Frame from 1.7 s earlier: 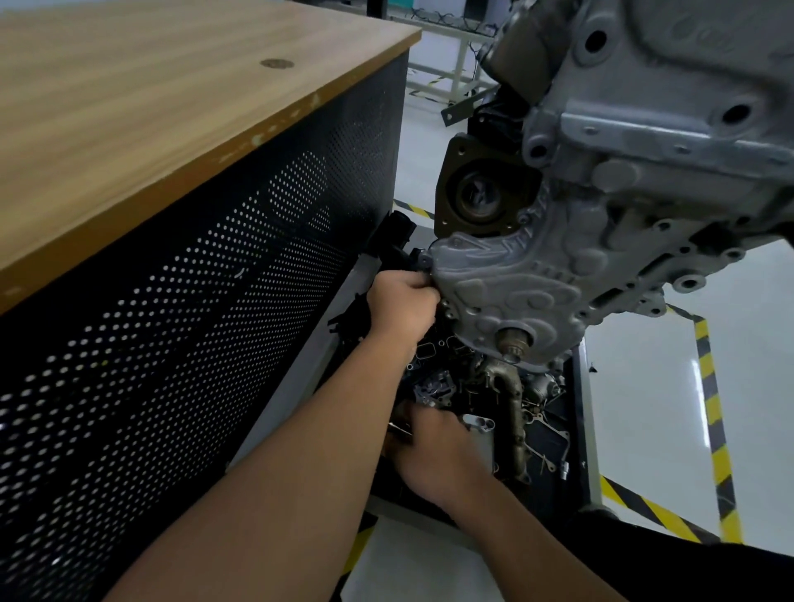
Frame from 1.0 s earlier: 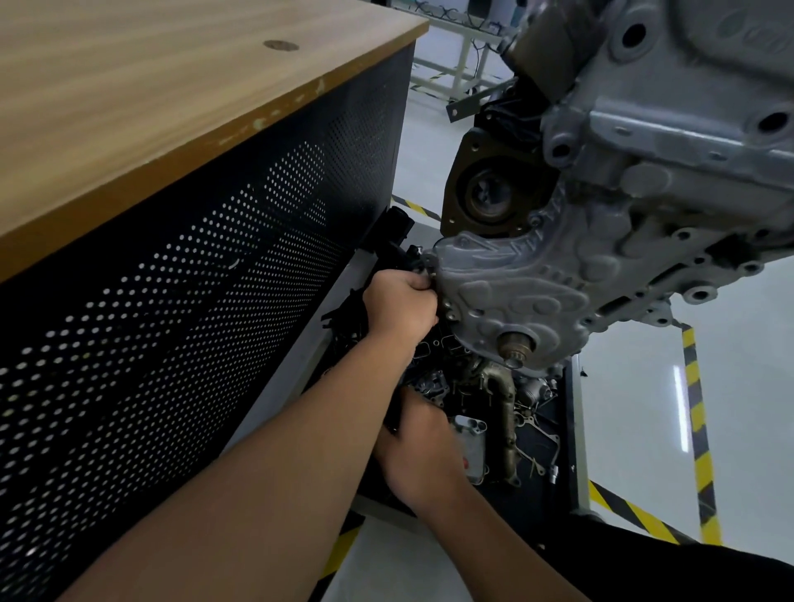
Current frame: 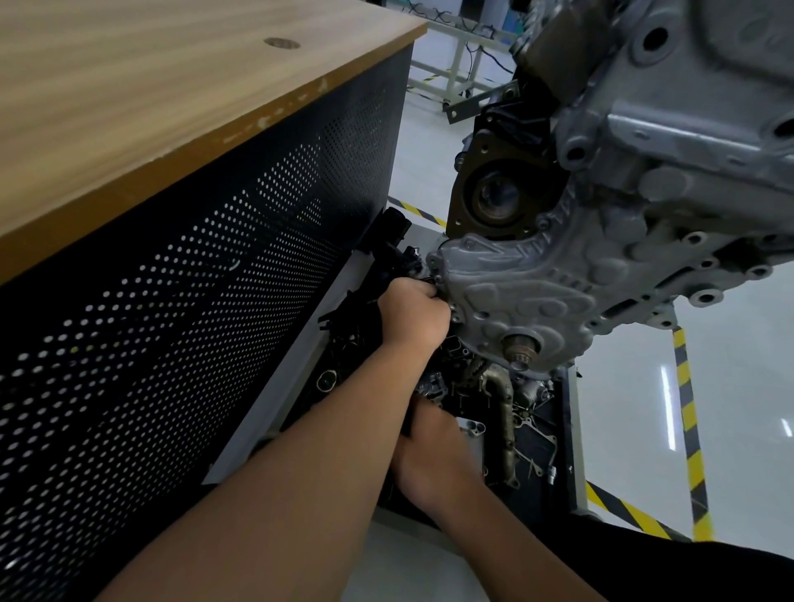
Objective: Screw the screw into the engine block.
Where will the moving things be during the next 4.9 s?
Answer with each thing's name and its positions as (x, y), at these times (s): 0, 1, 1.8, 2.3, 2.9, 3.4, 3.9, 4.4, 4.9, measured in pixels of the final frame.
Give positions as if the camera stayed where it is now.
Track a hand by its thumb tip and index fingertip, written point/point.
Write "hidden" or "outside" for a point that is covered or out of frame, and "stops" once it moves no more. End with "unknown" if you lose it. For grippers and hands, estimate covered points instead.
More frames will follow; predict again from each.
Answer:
ratchet wrench with red handle and black extension driver: (408, 415) (410, 409) (403, 367) hidden (202, 387) (424, 403) (508, 439) (489, 415) (470, 418)
small metal screw: hidden hidden outside outside outside outside (456, 245) (442, 272) (409, 294)
left hand: (428, 312)/(434, 319) (433, 311)/(435, 318) (389, 292)/(405, 271) unknown
right hand: (382, 427)/(386, 427) (384, 424)/(387, 433) (379, 414)/(404, 444) unknown

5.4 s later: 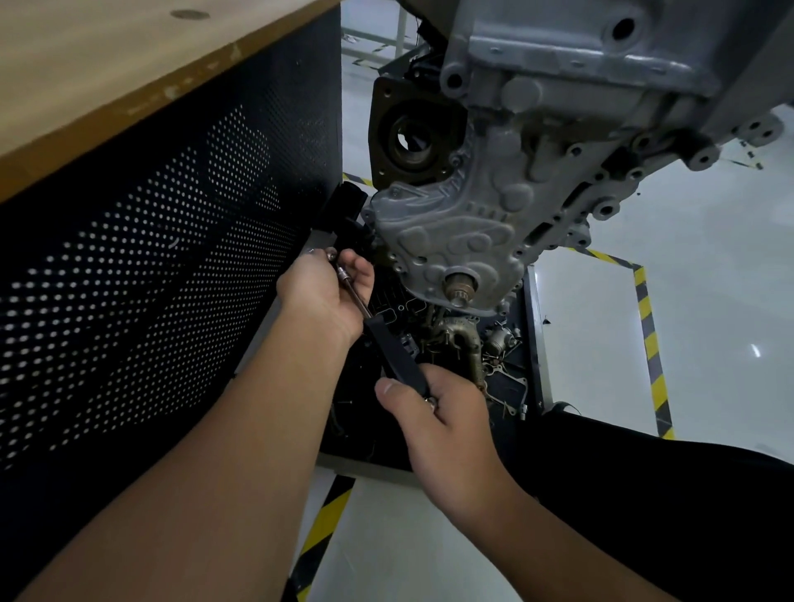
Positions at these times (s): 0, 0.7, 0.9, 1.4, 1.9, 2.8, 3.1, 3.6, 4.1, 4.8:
ratchet wrench with red handle and black extension driver: (398, 357) (402, 361) (400, 361) (404, 356) (411, 365) (385, 347) stops
small metal screw: (331, 253) (335, 256) (336, 258) (338, 256) (352, 283) hidden hidden hidden hidden hidden
left hand: (328, 256)/(339, 250) (333, 260)/(344, 254) (331, 261)/(343, 256) (334, 255)/(346, 251) (345, 273)/(358, 282) (382, 266)/(385, 258) (392, 261)/(392, 254) (394, 264)/(394, 259) (393, 261)/(392, 254) (389, 259)/(387, 252)
right hand: (381, 382)/(410, 419) (389, 386)/(403, 417) (386, 388)/(403, 422) (388, 385)/(404, 415) (400, 390)/(435, 421) (354, 391)/(357, 374) (357, 388)/(356, 363) (365, 383)/(367, 373) (372, 384)/(369, 375) (376, 383)/(367, 368)

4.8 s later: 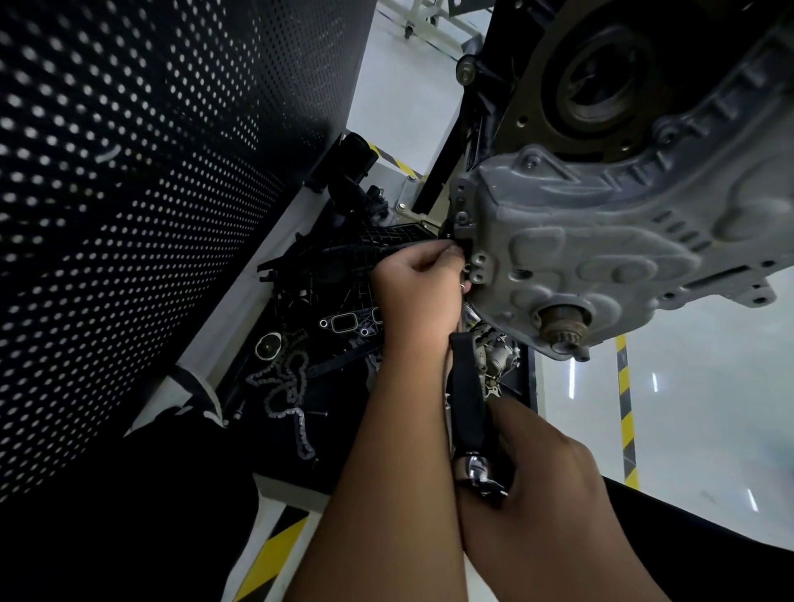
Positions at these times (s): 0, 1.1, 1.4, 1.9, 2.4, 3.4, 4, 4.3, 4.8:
ratchet wrench with red handle and black extension driver: (466, 397) (460, 401) (462, 402) (462, 404) (458, 404) (461, 396) (464, 400) (472, 409) (479, 409)
left hand: (455, 257)/(465, 249) (454, 273)/(458, 272) (452, 268)/(458, 265) (465, 266)/(466, 262) (455, 268)/(459, 264) (462, 247)/(465, 243) (465, 240)/(463, 242) (463, 247)/(464, 248) (461, 247)/(468, 246)
right hand: (462, 479)/(477, 472) (443, 478)/(472, 489) (452, 481)/(471, 476) (447, 487)/(449, 474) (447, 483)/(459, 476) (453, 482)/(456, 470) (460, 493)/(470, 476) (462, 511)/(459, 465) (468, 509)/(457, 433)

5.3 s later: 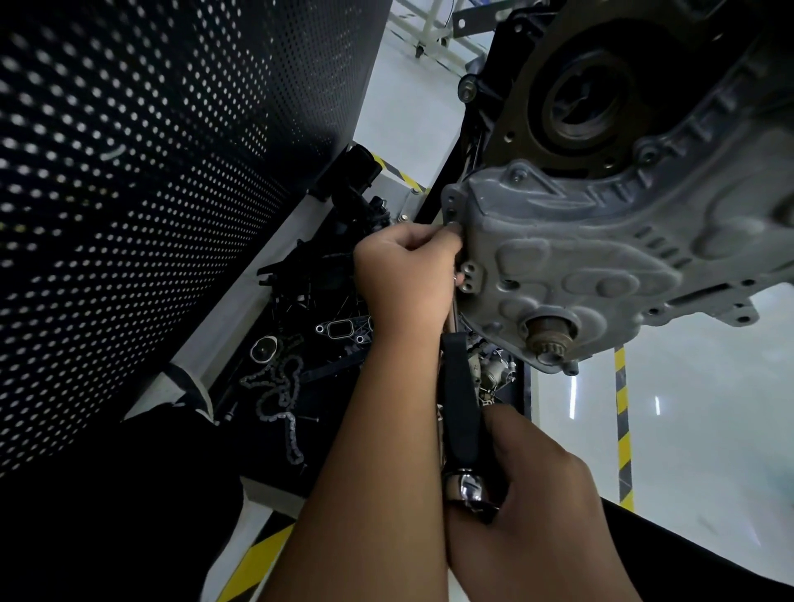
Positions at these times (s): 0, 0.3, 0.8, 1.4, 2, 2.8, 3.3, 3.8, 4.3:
ratchet wrench with red handle and black extension driver: (460, 405) (456, 408) (450, 411) (440, 406) (448, 415) (450, 408) (426, 403) (440, 410) (441, 414)
left hand: (454, 234)/(455, 244) (453, 246)/(456, 250) (454, 255)/(455, 261) (433, 272)/(441, 269) (449, 284)/(451, 281) (446, 267)/(438, 265) (439, 270)/(442, 247) (460, 281)/(448, 286) (461, 284)/(455, 289)
right hand: (445, 502)/(442, 457) (440, 503)/(450, 490) (434, 499)/(454, 498) (435, 499)/(435, 472) (429, 497)/(431, 470) (423, 491)/(419, 452) (408, 484)/(411, 444) (415, 497)/(429, 483) (422, 501)/(431, 484)

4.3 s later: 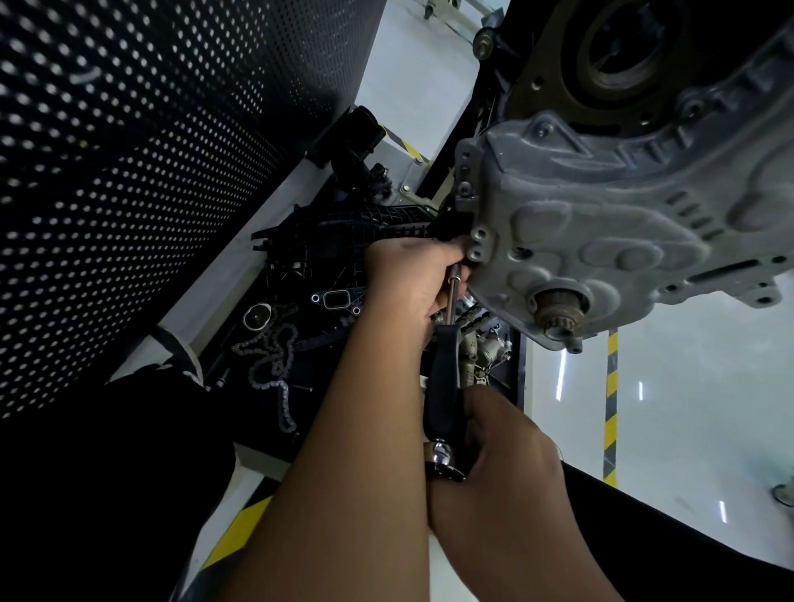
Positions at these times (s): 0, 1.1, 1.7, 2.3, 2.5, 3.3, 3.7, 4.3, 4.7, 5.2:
ratchet wrench with red handle and black extension driver: (442, 387) (451, 404) (464, 383) (443, 374) (440, 414) (424, 411) (439, 433) (457, 421) (449, 427) (459, 423)
left hand: (467, 254)/(461, 259) (472, 264)/(469, 263) (471, 234)/(460, 254) (456, 275)/(472, 281) (452, 348)/(452, 379) (456, 330)/(451, 358) (451, 323)/(435, 342) (463, 318)/(477, 341) (476, 333)/(480, 352) (460, 359)/(487, 394)
right hand: (419, 474)/(430, 457) (437, 489)/(448, 470) (461, 473)/(461, 465) (391, 465)/(415, 424) (407, 455)/(446, 428) (439, 473)/(445, 471) (477, 495)/(500, 506) (518, 418)/(503, 414) (480, 419)/(448, 420) (487, 435)/(476, 440)

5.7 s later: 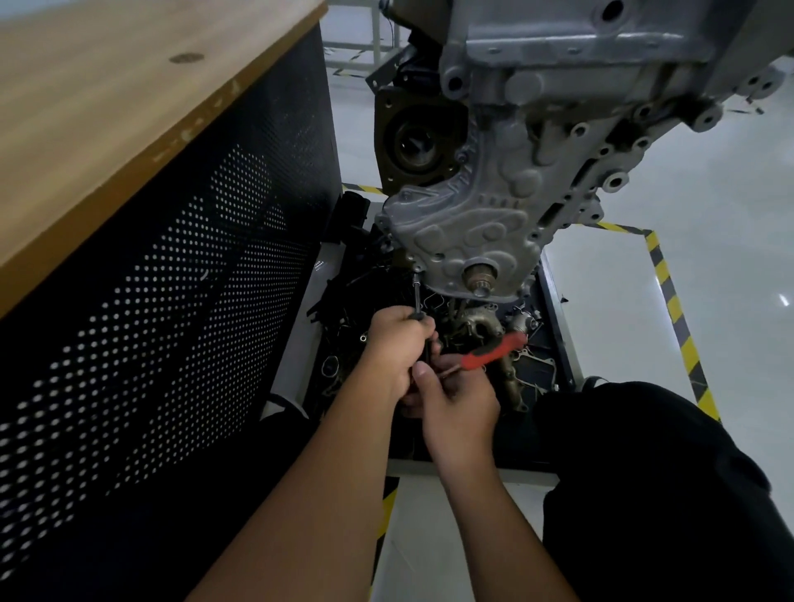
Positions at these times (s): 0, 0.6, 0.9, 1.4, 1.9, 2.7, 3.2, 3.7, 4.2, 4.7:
left hand: (427, 325)/(431, 327) (432, 313)/(437, 315) (427, 320)/(438, 314) (431, 322)/(441, 310) (432, 312)/(428, 293) (425, 318)/(432, 333) (426, 312)/(433, 315) (421, 312)/(431, 313) (419, 306)/(434, 306) (426, 307)/(432, 302)
right hand: (421, 365)/(425, 365) (442, 353)/(429, 356) (432, 360)/(436, 364) (440, 359)/(437, 362) (439, 351)/(423, 357) (432, 366)/(433, 371) (438, 359)/(432, 361) (433, 362)/(427, 369) (442, 355)/(428, 358) (440, 357)/(424, 354)

